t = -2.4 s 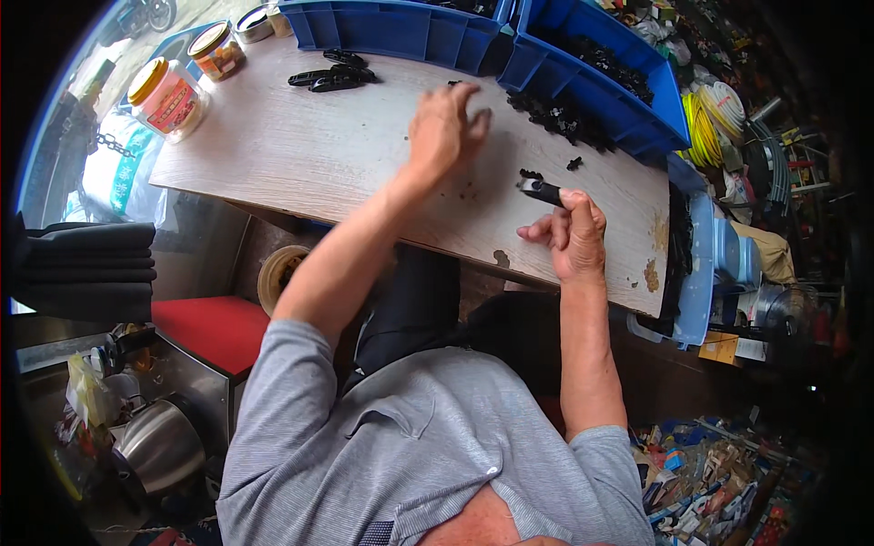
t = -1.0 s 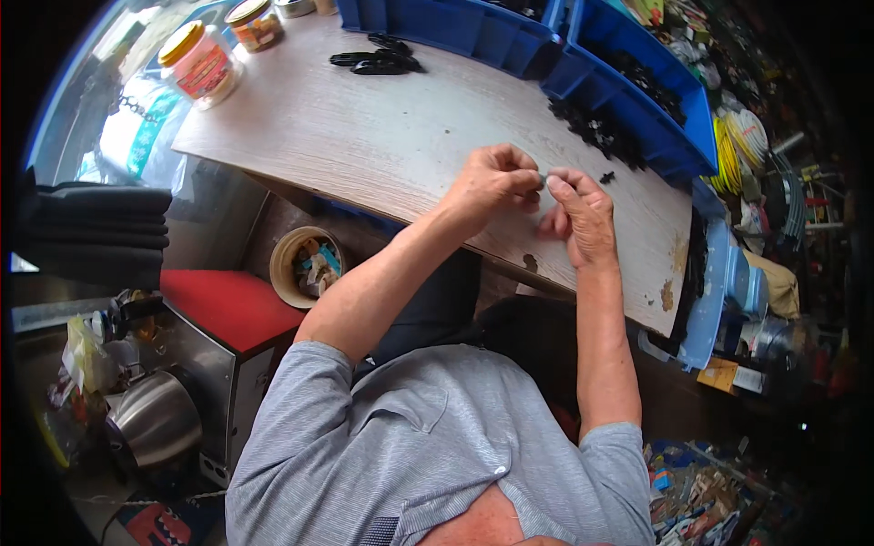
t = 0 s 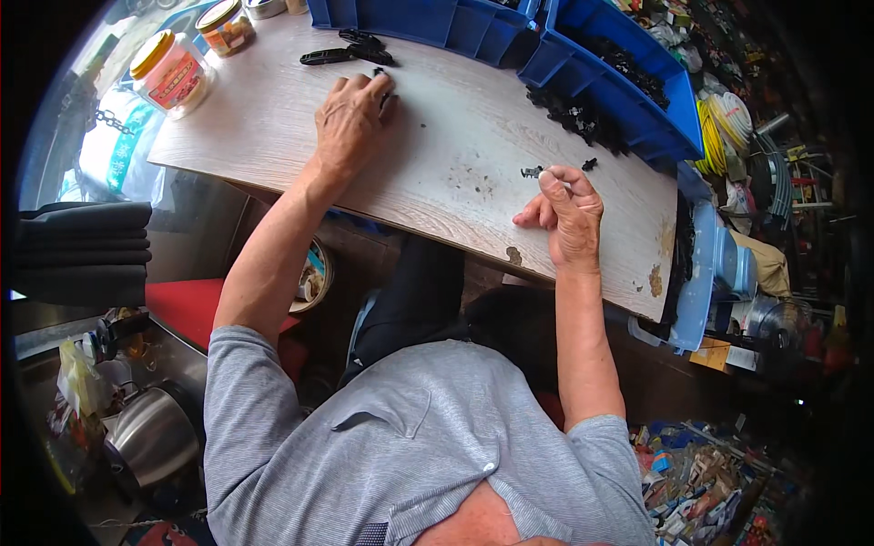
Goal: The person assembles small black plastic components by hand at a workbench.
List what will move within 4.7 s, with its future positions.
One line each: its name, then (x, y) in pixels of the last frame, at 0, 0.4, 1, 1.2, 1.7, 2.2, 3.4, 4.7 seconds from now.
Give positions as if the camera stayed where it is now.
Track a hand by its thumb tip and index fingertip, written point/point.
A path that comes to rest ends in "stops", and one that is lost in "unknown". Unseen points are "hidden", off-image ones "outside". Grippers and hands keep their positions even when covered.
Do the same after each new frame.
black oblong plastic housing: (384, 90) (413, 106) (527, 182) (530, 182) (538, 184) (545, 203) hidden hidden
black oblong plastic housing: (325, 57) (325, 57) (325, 57) (325, 57) (325, 57) (325, 57) (325, 57) (343, 53)
small black plastic clip: (549, 173) (549, 173) (549, 173) (549, 173) (549, 173) (549, 173) (551, 179) (559, 196)
left hand: (395, 98)/(386, 87) (400, 113)/(399, 98) (540, 194)/(540, 181) (539, 184)/(537, 178) (527, 172)/(526, 178) (536, 190)/(535, 194) (542, 177)/(541, 180) (340, 75)/(348, 49)
right hand: (545, 177)/(544, 174) (551, 174)/(548, 174) (556, 180)/(559, 173) (553, 181)/(554, 175) (551, 178)/(547, 190) (554, 194)/(558, 217) (572, 190)/(566, 185) (575, 193)/(570, 193)

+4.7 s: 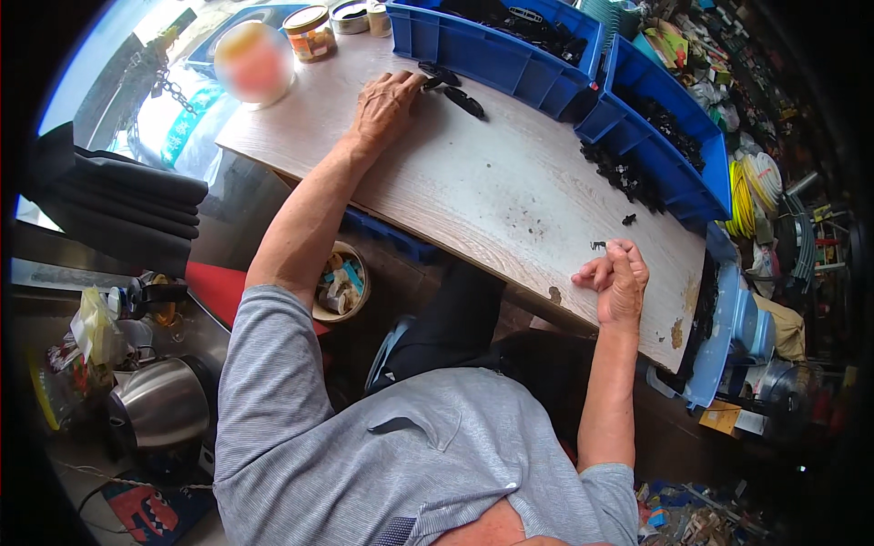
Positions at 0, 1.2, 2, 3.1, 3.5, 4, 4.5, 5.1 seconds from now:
black oblong plastic housing: (421, 85) (580, 246) (583, 249) (586, 253) (639, 260) hidden hidden hidden
small black plastic clip: (630, 220) (630, 220) (630, 220) (630, 220) (630, 220) (633, 230) (625, 256) (618, 267)
left hand: (411, 104)/(422, 81) (590, 254)/(586, 244) (580, 253)/(584, 241) (574, 241)/(576, 245) (604, 223)/(600, 212) (620, 232)/(625, 227) (620, 259)/(617, 259) (585, 228)/(586, 218)
right hand: (613, 243)/(608, 243) (603, 246)/(604, 240) (600, 247)/(603, 240) (589, 246)/(587, 262) (652, 262)/(641, 281) (677, 274)/(668, 273) (632, 257)/(625, 257) (630, 265)/(627, 264)

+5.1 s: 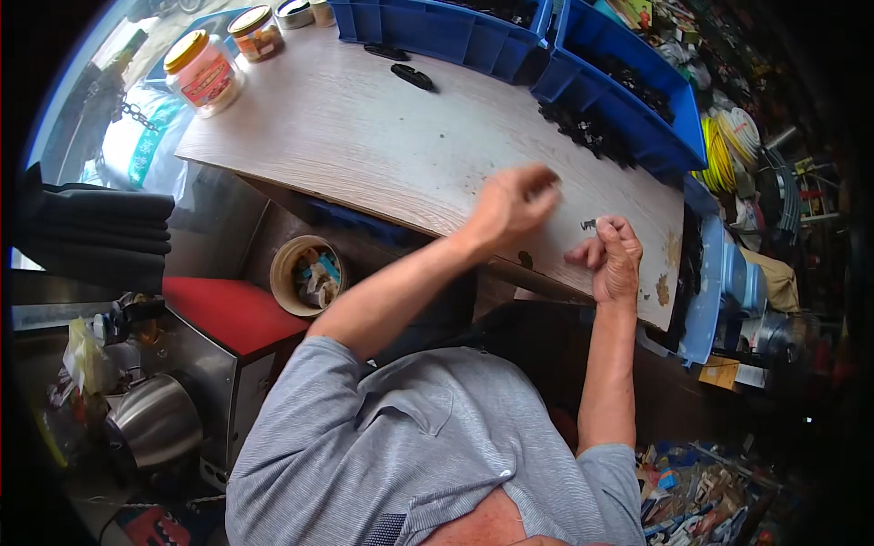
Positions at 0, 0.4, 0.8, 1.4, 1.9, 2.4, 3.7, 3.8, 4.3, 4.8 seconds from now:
black oblong plastic housing: (414, 78) (410, 78) (420, 93) (465, 136) (507, 182) (570, 222) (594, 225) (619, 226) hidden hidden
left hand: (548, 187)/(549, 178) (425, 81)/(410, 74) (419, 105)/(413, 96) (431, 122)/(432, 100) (487, 186)/(490, 169) (572, 231)/(573, 219) (563, 133)/(565, 118) (558, 109)/(562, 98) (558, 128)/(563, 122) (554, 137)/(553, 133)
right hand: (601, 221)/(598, 221) (604, 217)/(599, 216) (605, 217)/(599, 216) (605, 216)/(600, 218) (602, 218)/(597, 217) (595, 219)/(596, 214) (616, 224)/(603, 246) (639, 228)/(623, 256) (703, 255)/(687, 260) (642, 215)/(634, 222)

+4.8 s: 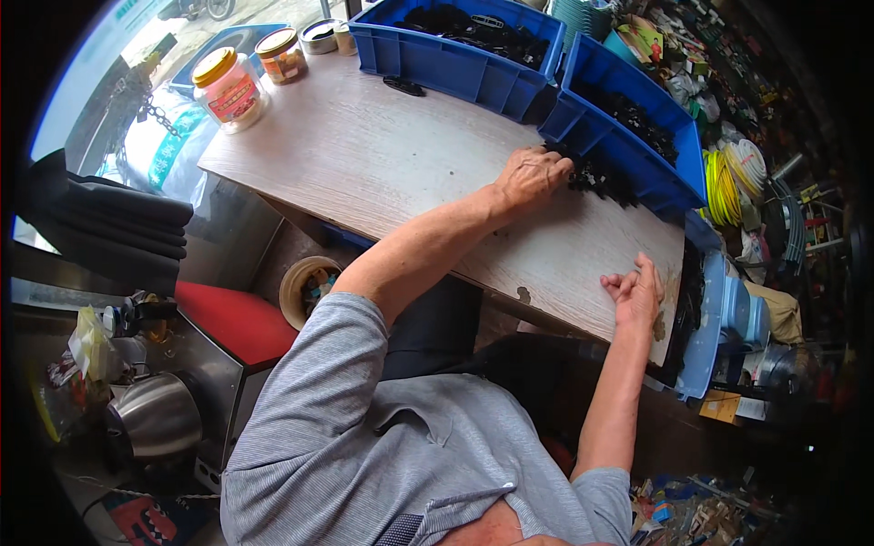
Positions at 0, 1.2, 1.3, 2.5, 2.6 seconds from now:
black oblong plastic housing: (403, 86) (403, 86) (409, 91) (548, 237) (548, 238)
left hand: (560, 177)/(560, 172) (471, 141)/(475, 121) (417, 96)/(421, 80) (557, 248)/(556, 235) (557, 249)/(556, 235)
right hand: (642, 254)/(635, 260) (578, 233)/(576, 241) (577, 233)/(576, 241) (577, 235)/(577, 232) (575, 235)/(576, 232)

